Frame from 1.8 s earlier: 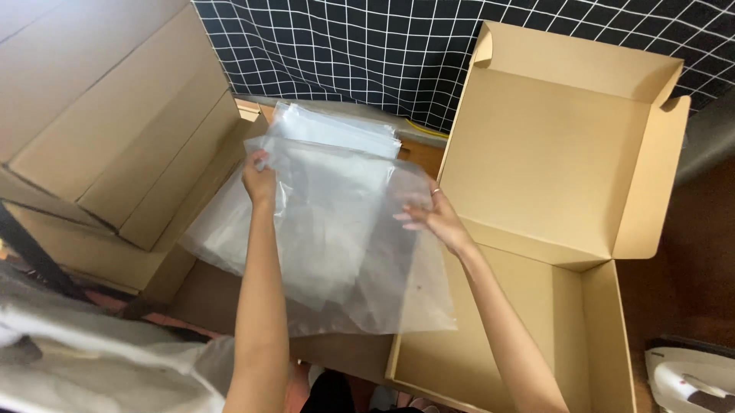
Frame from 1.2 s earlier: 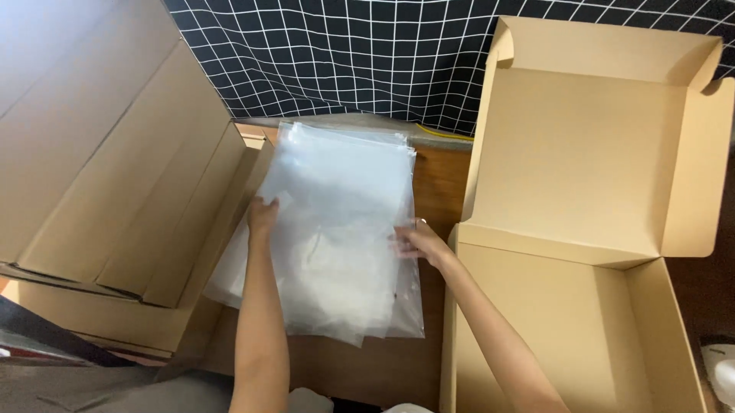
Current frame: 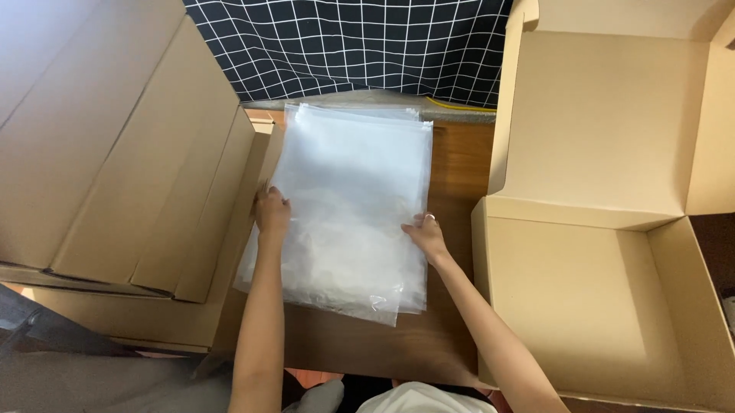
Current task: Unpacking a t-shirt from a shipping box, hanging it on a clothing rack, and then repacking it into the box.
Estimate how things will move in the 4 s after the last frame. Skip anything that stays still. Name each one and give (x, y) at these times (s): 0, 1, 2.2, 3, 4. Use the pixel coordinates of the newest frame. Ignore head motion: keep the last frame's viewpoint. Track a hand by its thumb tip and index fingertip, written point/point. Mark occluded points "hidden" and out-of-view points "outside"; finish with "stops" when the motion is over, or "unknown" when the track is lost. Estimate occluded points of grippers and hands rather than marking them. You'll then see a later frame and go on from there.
clear plastic bag: (348, 216) (346, 209) (345, 201) (342, 194) (342, 194)
stack of clear plastic bags: (342, 211) (341, 207) (343, 201) stops
left hand: (285, 200)/(280, 202) (284, 206)/(280, 202) (327, 235)/(322, 218) (332, 300)/(328, 245) (437, 192)/(430, 192)
right hand: (402, 228)/(415, 221) (400, 229)/(413, 219) (381, 251)/(406, 216) (358, 302)/(357, 250) (544, 225)/(536, 220)

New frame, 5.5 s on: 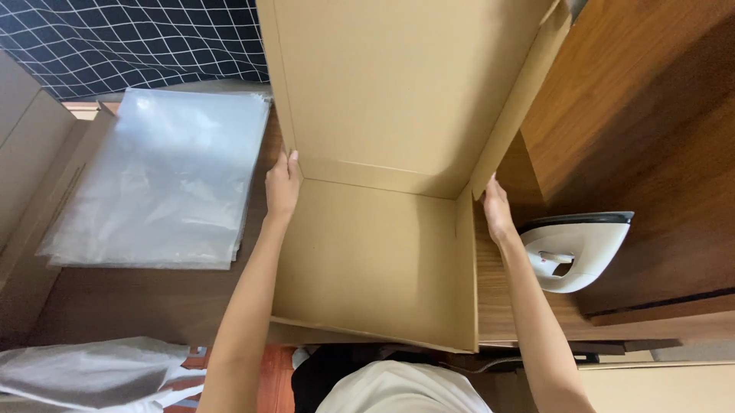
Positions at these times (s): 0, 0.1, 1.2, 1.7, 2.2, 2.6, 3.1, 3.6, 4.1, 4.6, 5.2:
cardboard shipping box: (381, 206) (381, 207) (380, 234) (370, 195) (369, 185) (367, 187) (368, 190) (368, 185) (375, 181) (365, 271) outside
left hand: (296, 148)/(294, 156) (300, 151)/(298, 158) (281, 221)/(281, 207) (287, 173)/(271, 175) (292, 171)/(273, 177) (279, 199)/(260, 230) (278, 210)/(262, 233) (281, 213)/(267, 228) (287, 224)/(284, 230) (243, 343)/(235, 335) outside
right hand: (493, 170)/(483, 168) (483, 167)/(478, 167) (477, 246)/(477, 218) (465, 190)/(471, 181) (448, 190)/(457, 189) (451, 213)/(463, 230) (457, 224)/(469, 237) (456, 226)/(468, 230) (465, 225)/(469, 234) (467, 370)/(472, 362) outside

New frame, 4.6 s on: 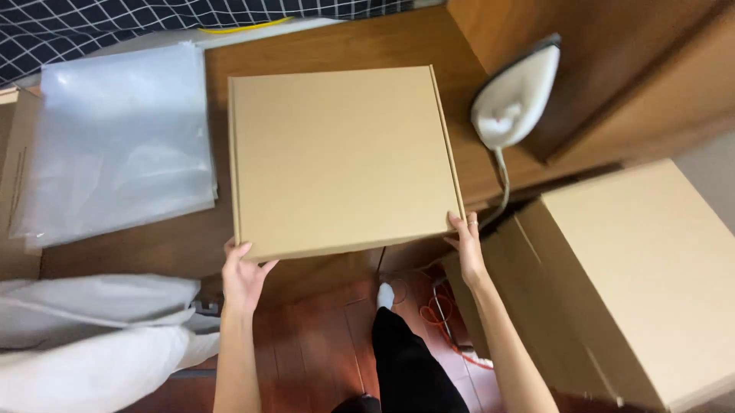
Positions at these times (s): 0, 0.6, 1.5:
cardboard shipping box: (342, 161) (593, 310) outside
left hand: (249, 240)/(239, 239) (362, 374)/(357, 335) outside
right hand: (451, 213)/(454, 213) outside outside

